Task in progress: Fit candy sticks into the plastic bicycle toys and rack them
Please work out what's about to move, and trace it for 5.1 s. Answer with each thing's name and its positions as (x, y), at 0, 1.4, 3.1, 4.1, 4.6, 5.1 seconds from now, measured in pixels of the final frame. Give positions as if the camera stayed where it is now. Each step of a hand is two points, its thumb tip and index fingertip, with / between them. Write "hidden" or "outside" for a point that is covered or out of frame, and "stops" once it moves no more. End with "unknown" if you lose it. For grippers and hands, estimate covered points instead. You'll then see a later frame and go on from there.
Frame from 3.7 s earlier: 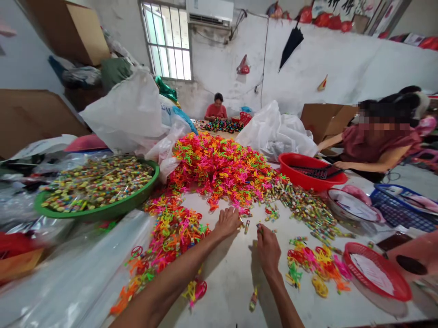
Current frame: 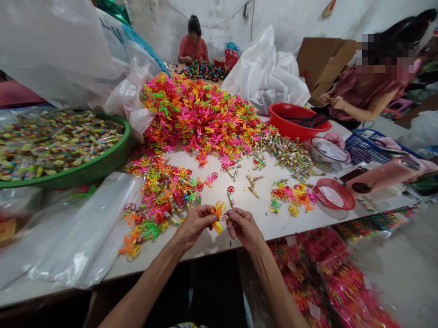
pink toy bicycle with red wheels: (207, 181) (222, 178) hidden (231, 211) (224, 212) (226, 214)
clear candy stick: hidden (235, 210) (238, 198) (235, 212) (228, 212) (229, 214)
left hand: (219, 216)/(218, 213) (224, 180)/(218, 180) unknown
right hand: (231, 211)/(227, 216) (236, 212)/(233, 210) (240, 196)/(241, 196) (238, 207)/(237, 208) (233, 206)/(231, 205) (232, 209)/(232, 211)

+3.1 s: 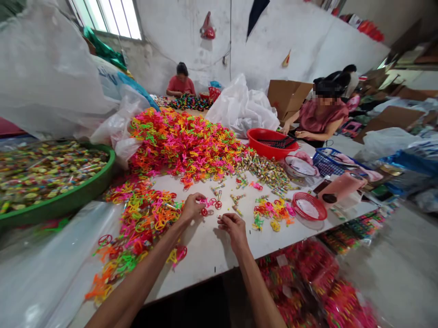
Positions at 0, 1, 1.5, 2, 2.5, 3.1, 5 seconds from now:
pink toy bicycle with red wheels: hidden (212, 232) (205, 233) (206, 236) (200, 236) hidden hidden
clear candy stick: (221, 219) (217, 233) (210, 233) (210, 236) (204, 236) hidden hidden
right hand: (223, 216)/(224, 216) (219, 227)/(219, 228) (214, 226)/(214, 226) (214, 230)/(214, 232) (206, 231)/(206, 234) (240, 227)/(235, 224) (218, 191)/(219, 194)

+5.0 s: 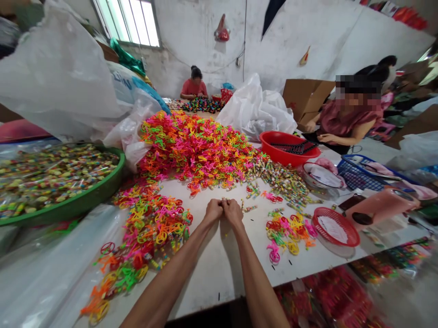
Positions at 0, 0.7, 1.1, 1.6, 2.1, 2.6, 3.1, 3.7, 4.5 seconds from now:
orange toy bicycle with red wheels: hidden hidden (212, 209) (213, 230) (214, 234) (204, 232) (215, 209) stops
green and yellow toy bicycle: hidden hidden hidden hidden hidden hidden hidden (211, 199) (210, 232)
handful of candy sticks: (224, 202) (232, 213) (231, 220) (232, 235) (234, 236) (224, 233) (222, 221) (235, 216) (232, 238)
right hand: (226, 200)/(228, 204) (228, 214)/(232, 215) (225, 221)/(228, 220) (225, 239)/(225, 235) (225, 239)/(228, 234) (215, 233)/(218, 233) (218, 221)/(218, 225) (227, 213)/(228, 212) (226, 238)/(224, 236)

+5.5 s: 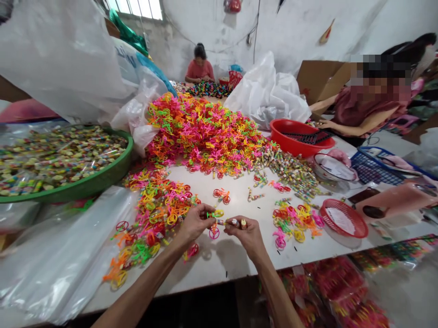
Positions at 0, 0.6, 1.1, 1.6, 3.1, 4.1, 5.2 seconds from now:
orange toy bicycle with red wheels: hidden hidden hidden (205, 180) (212, 214) (215, 220) (215, 221)
handful of candy sticks: (237, 223) (245, 207) (249, 210) (248, 211) (230, 214) (234, 219) (235, 221)
left hand: (217, 221)/(215, 214) (214, 173)/(212, 169) (211, 177)/(210, 173) (210, 174)/(212, 174) (218, 213)/(213, 216) (217, 215)/(214, 222) (219, 216)/(216, 225)
right hand: (226, 227)/(226, 224) (241, 206)/(241, 212) (242, 208)/(243, 214) (241, 208)/(241, 207) (223, 213)/(221, 216) (222, 217)/(222, 221) (226, 217)/(224, 220)

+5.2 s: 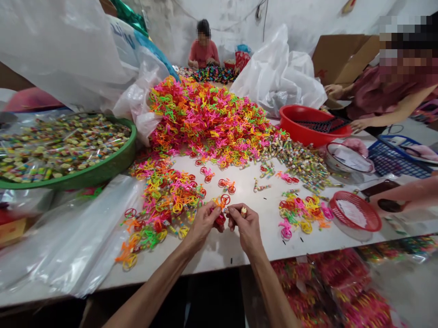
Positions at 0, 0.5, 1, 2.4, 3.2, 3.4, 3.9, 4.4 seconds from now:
orange toy bicycle with red wheels: (221, 210) (218, 202) (208, 188) (208, 188) hidden hidden hidden hidden
pink toy bicycle with red wheels: (207, 173) (207, 173) (204, 174) (216, 211) (210, 208) (210, 208) hidden hidden
pink toy bicycle with yellow wheels: hidden hidden hidden hidden hidden hidden (228, 183) (230, 207)
handful of candy sticks: (241, 211) (236, 205) (239, 203) (223, 213) hidden hidden hidden hidden
clear candy stick: hidden hidden hidden hidden (257, 183) (257, 183) (247, 183) (238, 209)
left hand: (225, 206)/(221, 214) (216, 195)/(213, 201) (217, 164)/(216, 162) (219, 209)/(217, 209) (211, 173)/(214, 169) (224, 166)/(228, 162) (225, 180)/(224, 180) (231, 206)/(228, 195)
right hand: (231, 207)/(229, 210) (231, 201)/(228, 201) (238, 203)/(236, 202) (226, 213)/(225, 209) (261, 187)/(254, 182) (267, 188)/(262, 189) (248, 183)/(246, 181) (243, 204)/(240, 208)

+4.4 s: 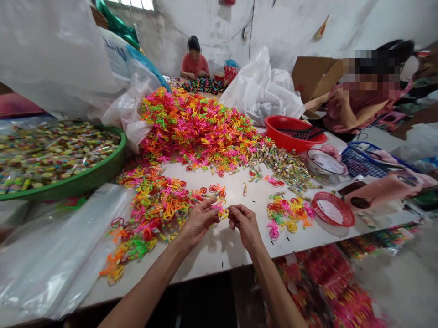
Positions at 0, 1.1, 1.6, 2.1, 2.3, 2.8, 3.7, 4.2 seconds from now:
pink toy bicycle with yellow wheels: (220, 210) (206, 207) hidden hidden hidden hidden hidden hidden
orange and green toy bicycle with red wheels: hidden hidden hidden (215, 202) (217, 208) (213, 214) (211, 216) hidden
clear candy stick: (245, 190) (245, 190) (243, 192) (223, 203) (223, 206) (220, 213) (218, 214) hidden
left hand: (221, 209)/(218, 199) (209, 196)/(209, 184) (200, 163)/(198, 161) (217, 202)/(218, 199) (218, 206)/(218, 204) (218, 211)/(217, 210) (214, 212)/(215, 212) (208, 197)/(209, 196)
right hand: (232, 206)/(229, 210) (228, 197)/(226, 200) (243, 194)/(243, 189) (225, 200)/(224, 198) (227, 205)/(225, 202) (224, 211)/(223, 208) (222, 211)/(221, 208) (225, 201)/(221, 200)

